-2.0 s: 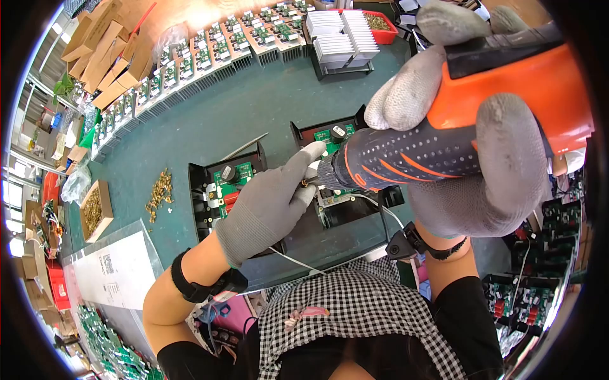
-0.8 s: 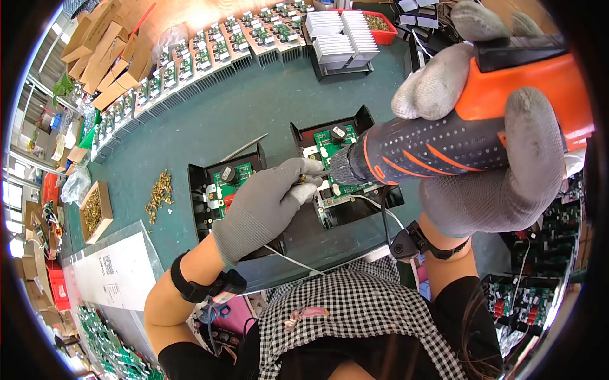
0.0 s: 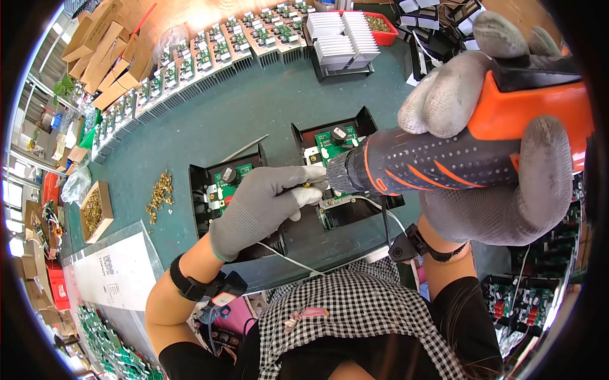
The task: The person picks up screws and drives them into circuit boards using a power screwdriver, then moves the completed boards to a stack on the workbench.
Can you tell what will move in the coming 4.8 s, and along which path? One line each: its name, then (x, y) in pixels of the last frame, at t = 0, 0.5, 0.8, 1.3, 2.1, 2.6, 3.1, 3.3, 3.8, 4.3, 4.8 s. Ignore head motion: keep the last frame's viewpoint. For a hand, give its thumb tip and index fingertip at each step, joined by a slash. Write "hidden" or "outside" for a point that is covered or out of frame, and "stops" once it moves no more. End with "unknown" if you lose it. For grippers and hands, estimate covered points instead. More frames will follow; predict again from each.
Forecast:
orange power screwdriver: (495, 138) (464, 116) (417, 97) (413, 95) (375, 96) (330, 213) (168, 218) (245, 144) (239, 146) (215, 152) (213, 146)
left hand: (315, 197)/(323, 181) (304, 191)/(306, 160) (276, 183)/(277, 150) (272, 193)/(270, 154) (260, 192)/(257, 153) (254, 242)/(244, 193) (236, 248)/(218, 200) (236, 241)/(234, 213) (245, 229)/(244, 213) (237, 225)/(236, 212) (170, 204)/(167, 196)
right hand: (506, 181)/(523, 66) (475, 103)/(438, 25) (360, 124)/(370, 54) (356, 125)/(365, 55) (319, 133)/(317, 102) (496, 251)/outside (154, 236)/(133, 88) (215, 177)/(214, 97) (213, 181)/(203, 108) (201, 193)/(176, 140) (179, 158)/(197, 70)

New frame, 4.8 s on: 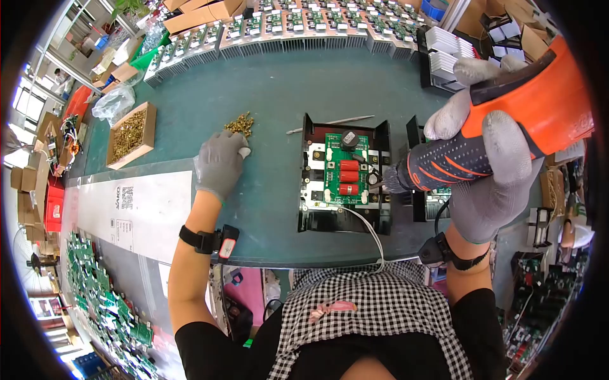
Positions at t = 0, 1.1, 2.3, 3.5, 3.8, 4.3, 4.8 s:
orange power screwdriver: (504, 128) (425, 111) (342, 133) (498, 148) (491, 151) (498, 148) (479, 131)
left hand: (243, 149)/(242, 140) (331, 226)/(286, 161) (324, 208)/(297, 189) (357, 194)/(370, 172) (356, 194)/(365, 174) (354, 193)/(362, 177) (362, 195)/(366, 179)
right hand: (496, 123)/(478, 62) (354, 135)/(374, 55) (283, 156)/(272, 138) (457, 152)/(473, 89) (467, 161)/(484, 92) (438, 156)/(465, 104) (410, 167)/(445, 103)

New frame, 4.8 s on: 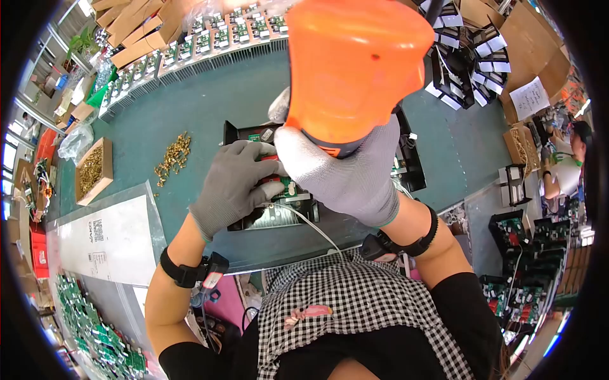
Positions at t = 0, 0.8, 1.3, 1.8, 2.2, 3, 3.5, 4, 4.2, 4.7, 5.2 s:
orange power screwdriver: (350, 81) (473, 98) (454, 93) (511, 115) (498, 113) (496, 114) (492, 111) (475, 66) (475, 70) (473, 67) (427, 52)
left hand: (279, 186)/(280, 170) (368, 142)/(379, 127) (364, 147)/(372, 134) (379, 159)/(387, 140) (376, 157)/(386, 139) (375, 157)/(384, 139) (376, 160)/(381, 140) (338, 121)/(347, 103) (343, 122)/(348, 106) (345, 123)/(349, 109) (340, 120)/(346, 111)
right hand: (274, 140)/(301, 67) (425, 108)/(443, 56) (391, 117)/(407, 66) (490, 111)/(502, 76) (474, 112)/(483, 81) (471, 114)/(485, 79) (463, 113)/(474, 80) (453, 64)/(457, 45) (453, 68)/(459, 48) (447, 70)/(457, 50) (390, 56)/(389, 55)

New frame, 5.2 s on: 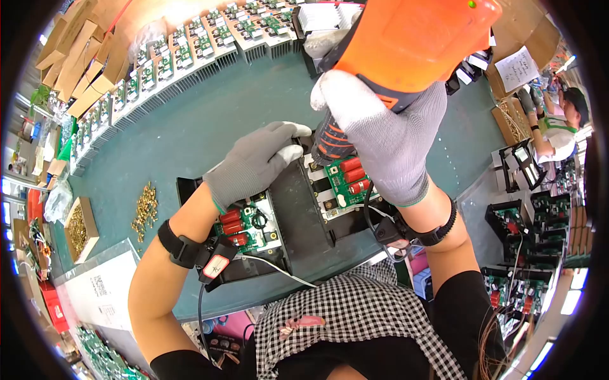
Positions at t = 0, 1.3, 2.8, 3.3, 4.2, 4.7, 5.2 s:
orange power screwdriver: (395, 62) (395, 65) (107, 194) (133, 182) (67, 240) (476, 82) (561, 226)
circuit board in black chassis: (234, 222) (234, 222) (234, 222) (234, 222) (234, 222) (262, 237) (276, 253)
left hand: (296, 151)/(302, 135) (193, 178)/(205, 166) (193, 192)/(204, 180) (191, 190)/(202, 176) (194, 190)/(199, 175) (214, 197)/(218, 175) (292, 220)/(312, 213)
right hand: (336, 79)/(335, 78) (353, 87)/(360, 40) (224, 166)/(197, 89) (210, 147)/(196, 69) (112, 207)/(100, 199) outside (511, 187)/(490, 172)

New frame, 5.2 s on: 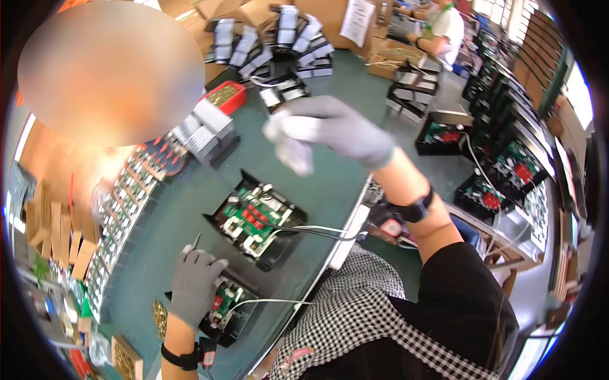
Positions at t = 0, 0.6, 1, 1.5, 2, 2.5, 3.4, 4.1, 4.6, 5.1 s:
circuit board in black chassis: (219, 304) (210, 309) (386, 222) (425, 156) (429, 173) (427, 207) (434, 153) (435, 159) stops
circuit board in black chassis: (257, 218) (337, 179) (434, 151) (428, 148) (429, 131) stops
black chassis with white pads: (414, 84) (414, 84) (414, 84) (414, 84) (414, 84) (414, 84) (414, 84) (415, 68) (335, 132) (264, 203)
black chassis with white pads: (407, 102) (407, 102) (407, 102) (407, 102) (407, 102) (407, 102) (407, 102) (407, 102) (407, 102) (397, 86)
left hand: (218, 278)/(226, 267) (172, 328)/(173, 291) (349, 206)/(379, 173) (406, 103)/(425, 92) (437, 148)/(440, 142) (296, 177)/(294, 166) (417, 175)/(399, 164) (360, 121)/(352, 105) (308, 107)/(298, 102) (237, 205)/(230, 216)
right hand: (289, 148)/(277, 155) (367, 160)/(346, 140) (442, 145)/(439, 139) (439, 132)/(434, 127) (460, 166)/(462, 138) (480, 176)/(484, 161) (455, 165)/(455, 136) (434, 68)/(435, 67) (338, 71)/(322, 63) (382, 67)/(386, 68)

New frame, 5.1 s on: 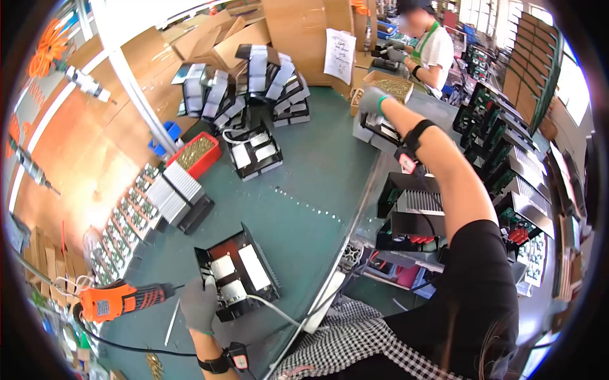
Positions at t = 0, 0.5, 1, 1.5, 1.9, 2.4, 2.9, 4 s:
black chassis with white pads: (238, 272) (227, 297) (214, 317) (219, 336) (179, 368) stops
black chassis with white pads: (381, 131) (285, 222) (294, 217) (265, 259) (224, 301) (213, 300) stops
left hand: (209, 280)/(205, 288) (202, 310)/(198, 311) (175, 375)/(175, 369) (196, 351)/(190, 336) outside/(168, 379) outside outside/(165, 368) (224, 364)/(222, 333)
right hand: (363, 109)/(368, 109) (325, 195)/(322, 196) (333, 214)/(331, 216) (297, 244)/(298, 242) (250, 279)/(247, 278) (253, 290)/(238, 288) (406, 266)/(402, 260) (296, 297)/(290, 292)

